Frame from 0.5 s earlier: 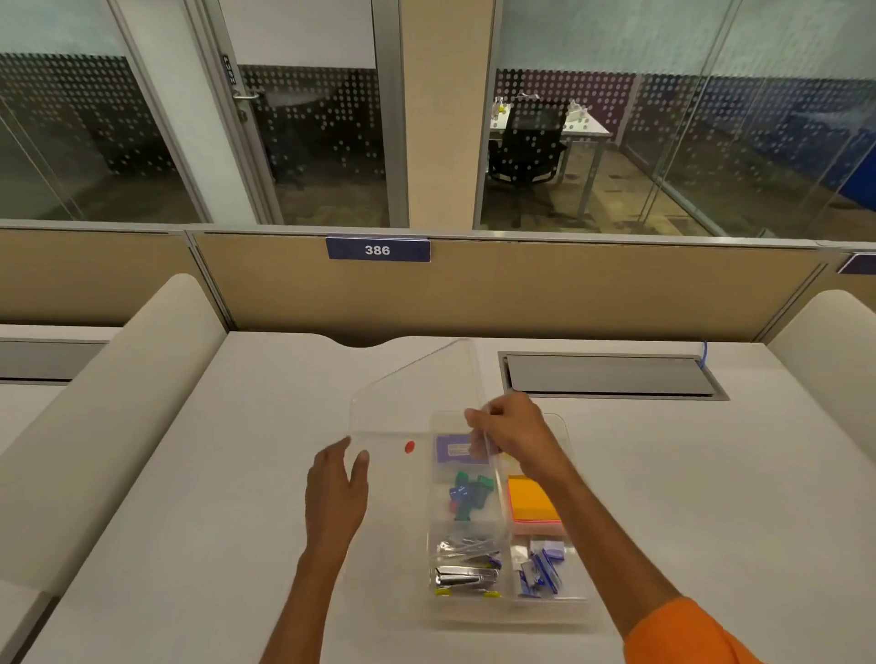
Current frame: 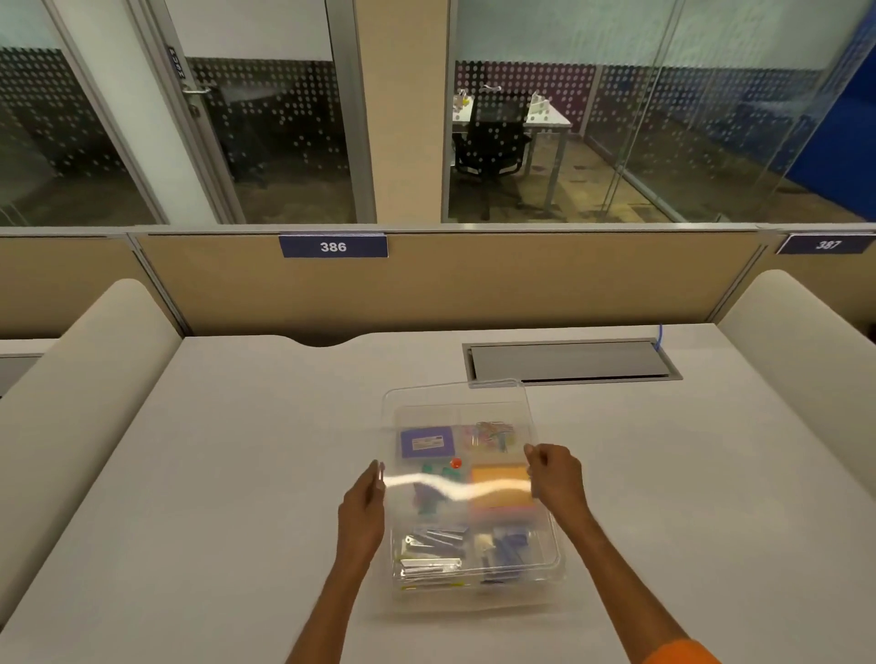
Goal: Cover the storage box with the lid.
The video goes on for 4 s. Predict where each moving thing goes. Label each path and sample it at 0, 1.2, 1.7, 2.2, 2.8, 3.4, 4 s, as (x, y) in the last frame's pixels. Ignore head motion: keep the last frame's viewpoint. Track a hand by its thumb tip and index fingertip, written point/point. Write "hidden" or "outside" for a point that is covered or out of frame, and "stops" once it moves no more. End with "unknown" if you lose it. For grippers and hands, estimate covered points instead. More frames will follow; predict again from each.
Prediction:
clear plastic lid: (460, 475) (468, 489) (465, 486) (462, 490) (465, 488) stops
left hand: (380, 483)/(378, 467) (395, 494)/(387, 477) (446, 429)/(427, 397) (451, 438)/(428, 405) (451, 438)/(425, 407) (455, 525)/(422, 481) (454, 525)/(424, 482)
right hand: (531, 449)/(534, 477) (544, 470)/(544, 488) (471, 430)/(485, 396) (468, 429)/(485, 396) (473, 435)/(490, 398) (491, 524)/(511, 479) (490, 526)/(508, 481)

